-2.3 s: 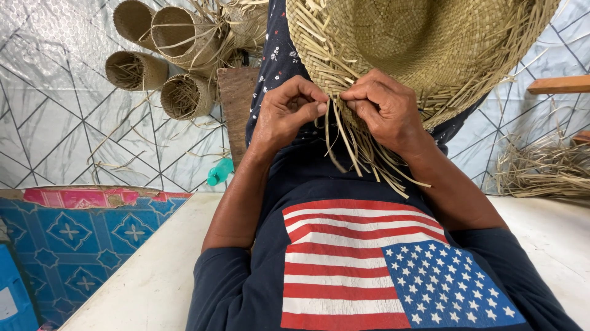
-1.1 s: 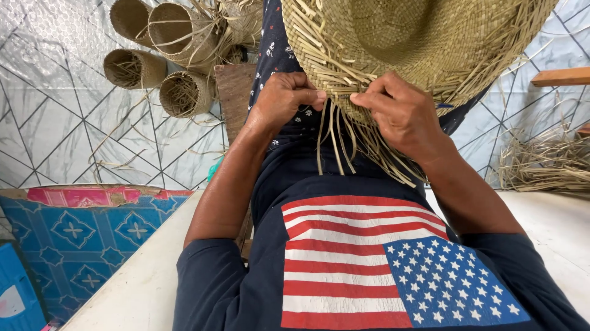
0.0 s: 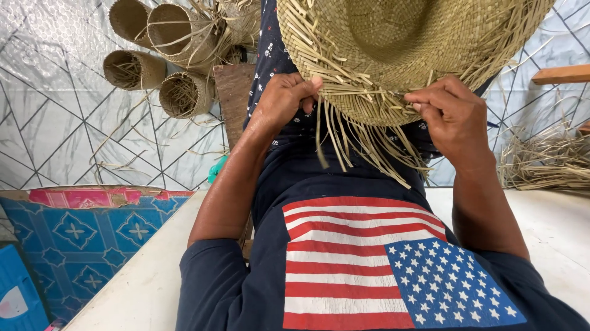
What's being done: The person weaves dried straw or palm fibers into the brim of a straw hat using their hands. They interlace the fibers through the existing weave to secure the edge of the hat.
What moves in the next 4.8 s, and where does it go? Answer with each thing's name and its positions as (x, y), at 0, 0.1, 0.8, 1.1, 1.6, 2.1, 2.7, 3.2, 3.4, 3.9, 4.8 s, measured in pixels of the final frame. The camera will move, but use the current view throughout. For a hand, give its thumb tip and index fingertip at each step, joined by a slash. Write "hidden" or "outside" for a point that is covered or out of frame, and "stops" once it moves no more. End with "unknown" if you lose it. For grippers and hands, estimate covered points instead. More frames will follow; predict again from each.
small blue-handled weaving tool: (490, 125) (491, 126) (488, 128) (477, 123) (461, 113) (444, 104) (430, 108) (424, 101) (421, 98) (429, 119) (425, 88)
left hand: (323, 81)/(312, 103) (320, 76)/(319, 103) (315, 78)/(314, 100) (317, 74)/(315, 106) (328, 82)/(294, 97) (316, 82)/(311, 100) (320, 90)/(312, 97) (318, 91)/(314, 94) (318, 91)/(314, 96) (315, 83)/(311, 104) (320, 92)/(308, 105)
right hand: (422, 98)/(408, 96) (423, 102)/(408, 96) (424, 98)/(409, 93) (422, 100)/(419, 88) (477, 75)/(477, 75) (371, 98)/(350, 95) (363, 96)/(339, 93) (350, 96)/(334, 93) (352, 94)/(333, 90) (355, 100)/(340, 95) (358, 91)/(332, 93)

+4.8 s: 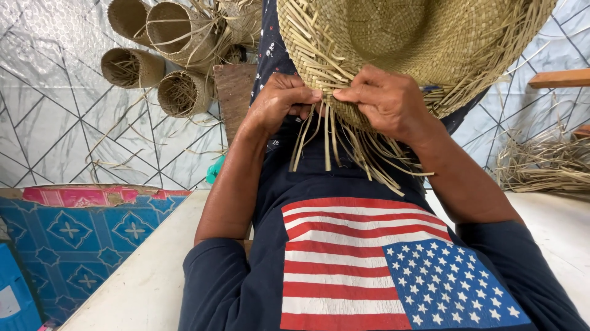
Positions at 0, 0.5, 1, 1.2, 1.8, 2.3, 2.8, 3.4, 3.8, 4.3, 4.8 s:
small blue-handled weaving tool: (426, 89) (417, 99) (417, 100) (403, 100) (361, 99) (355, 99) (355, 96) hidden hidden hidden (446, 104)
left hand: (321, 92)/(310, 104) (321, 93)/(305, 105) (300, 101)/(308, 90) (322, 100)/(329, 97) (310, 106)/(312, 103) (320, 125)/(314, 115) (318, 121)/(311, 109) (317, 99)/(310, 94) (325, 102)/(321, 84) (323, 96)/(305, 78) (320, 96)/(316, 95)
right hand: (360, 91)/(334, 94) (343, 96)/(332, 100) (343, 94)/(335, 95) (347, 91)/(342, 92) (363, 101)/(348, 78) (353, 106)/(345, 86) (347, 101)/(340, 87) (350, 97)/(335, 90) (345, 103)/(333, 96) (350, 98)/(338, 95) (380, 100)/(354, 96)

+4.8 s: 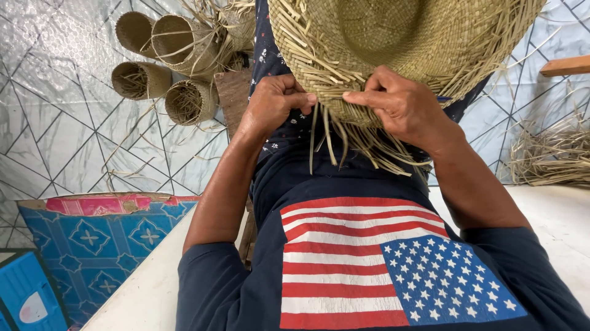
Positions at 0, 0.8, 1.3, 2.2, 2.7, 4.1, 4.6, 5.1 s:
woven straw hat: (396, 41) (403, 27) (404, 26) (402, 37) stops
small blue-handled weaving tool: (442, 99) (442, 102) (443, 103) (439, 112) (432, 100) (438, 113) (426, 85) (433, 101)
left hand: (316, 98)/(312, 98) (316, 90)/(305, 100) (318, 98)/(312, 94) (319, 98)/(313, 105) (321, 95)/(307, 102) (312, 83)/(310, 98) stops
right hand: (376, 99)/(349, 96) (407, 90)/(400, 76) (371, 100)/(345, 96) (366, 104)/(344, 101) (365, 96)/(342, 97) (360, 99)/(341, 95) (359, 91)/(336, 92) (357, 90)/(339, 92)

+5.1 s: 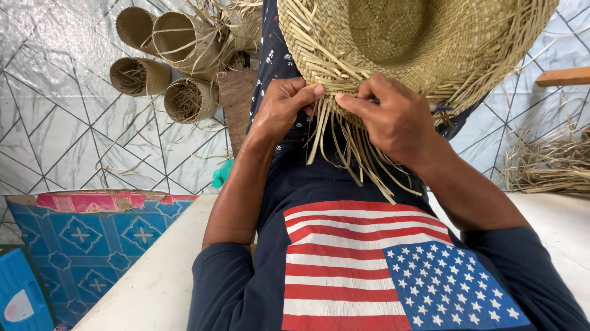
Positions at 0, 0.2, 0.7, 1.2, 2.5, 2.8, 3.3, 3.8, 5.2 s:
small blue-handled weaving tool: (439, 109) (434, 84) (425, 98) hidden hidden hidden (434, 103) (494, 113) (446, 121)
left hand: (320, 88)/(316, 100) (320, 87)/(314, 101) (319, 88)/(312, 104) (328, 104)/(331, 101) (327, 96)/(328, 74) (323, 97)/(314, 93) (328, 102)/(322, 108) (316, 82)/(315, 103) (331, 102)/(321, 111)
right hand: (364, 94)/(346, 95) (364, 95)/(342, 96) (356, 95)/(336, 97) (357, 92)/(350, 85) (352, 96)/(344, 93) (351, 98)/(341, 96) (365, 102)/(347, 104) (419, 100)/(398, 94) (369, 106)/(360, 110)

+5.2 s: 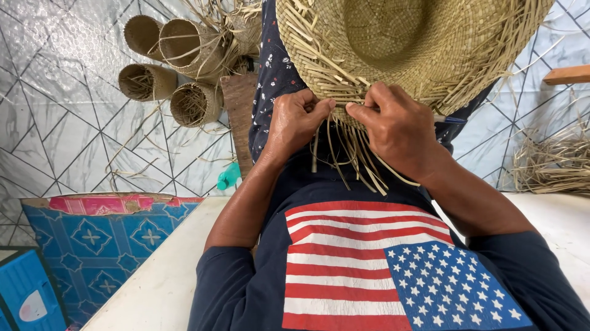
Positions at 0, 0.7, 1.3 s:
small blue-handled weaving tool: (444, 119) (443, 119) (433, 105)
left hand: (330, 103)/(321, 112) (324, 98)/(318, 109) (320, 92)/(316, 107)
right hand: (367, 106)/(358, 110) (366, 103)/(350, 102) (352, 101)/(340, 98)

